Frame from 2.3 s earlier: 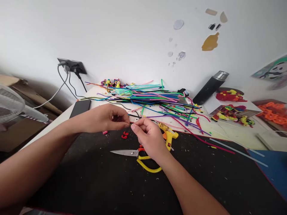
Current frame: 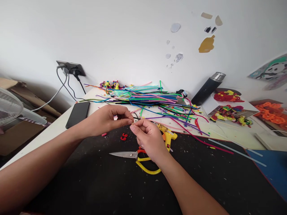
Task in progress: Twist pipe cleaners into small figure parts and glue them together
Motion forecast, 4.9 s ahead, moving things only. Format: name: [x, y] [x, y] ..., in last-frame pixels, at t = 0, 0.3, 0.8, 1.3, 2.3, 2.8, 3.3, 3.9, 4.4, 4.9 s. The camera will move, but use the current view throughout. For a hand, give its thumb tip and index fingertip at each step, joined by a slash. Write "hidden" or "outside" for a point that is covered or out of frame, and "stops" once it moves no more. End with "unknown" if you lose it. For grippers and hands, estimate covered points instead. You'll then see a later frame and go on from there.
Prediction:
left hand: [135, 121]/[131, 124] [130, 126]/[128, 127] [136, 123]/[130, 126] [134, 118]/[130, 122] [133, 126]/[129, 127] [138, 121]/[133, 124] [139, 119]/[132, 122] [140, 121]/[134, 124] [141, 122]/[133, 125] [137, 125]/[131, 127]
right hand: [129, 125]/[134, 130] [129, 125]/[134, 130] [131, 122]/[136, 128] [131, 122]/[137, 128] [129, 124]/[136, 129] [133, 121]/[139, 127] [137, 119]/[139, 124] [137, 118]/[141, 124] [135, 120]/[136, 125] [136, 124]/[136, 127]

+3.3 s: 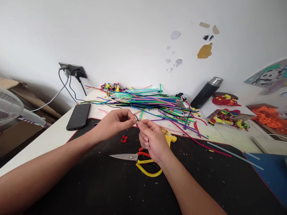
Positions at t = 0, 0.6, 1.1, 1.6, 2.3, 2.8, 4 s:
left hand: [140, 121]/[133, 124] [141, 124]/[135, 126] [142, 124]/[134, 128] [138, 127]/[132, 129] [138, 128]/[132, 131] [139, 122]/[134, 126] [142, 122]/[136, 125]
right hand: [138, 121]/[140, 127] [139, 121]/[141, 126] [136, 123]/[137, 127] [137, 126]/[137, 129] [137, 129]/[138, 132] [137, 123]/[138, 128] [136, 122]/[138, 129]

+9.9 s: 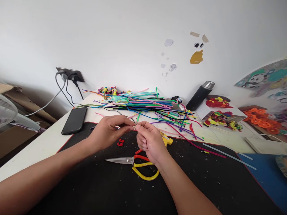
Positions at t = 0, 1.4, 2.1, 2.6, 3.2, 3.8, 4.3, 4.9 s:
left hand: [134, 127]/[135, 128] [136, 128]/[130, 133] [134, 129]/[130, 130] [133, 134]/[130, 135] [135, 129]/[128, 130] [133, 125]/[127, 127] stops

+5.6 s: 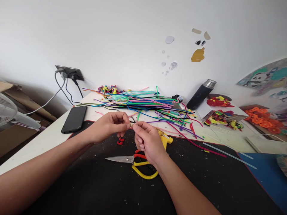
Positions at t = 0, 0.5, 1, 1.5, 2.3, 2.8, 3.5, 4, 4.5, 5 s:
right hand: [132, 124]/[135, 129] [131, 125]/[133, 128] [130, 126]/[133, 130] [132, 125]/[134, 129] [133, 124]/[135, 128] [131, 127]/[133, 129] [131, 130]/[132, 132] [132, 131]/[134, 133] [132, 124]/[133, 129] [131, 125]/[133, 128]

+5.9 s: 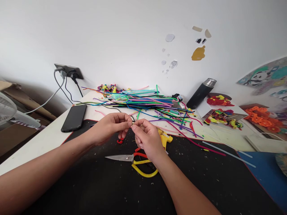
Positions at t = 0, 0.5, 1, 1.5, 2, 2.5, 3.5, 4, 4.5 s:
short thin pipe cleaner piece: [132, 124] [132, 125] [131, 125] [132, 124] [132, 124] [132, 124] [132, 125] [131, 125] [128, 120]
left hand: [135, 124]/[129, 127] [134, 124]/[129, 127] [134, 126]/[128, 128] [133, 125]/[128, 128] [134, 125]/[128, 128] [134, 127]/[128, 129] [131, 127]/[126, 130] [133, 126]/[127, 128] [129, 116]/[123, 118]

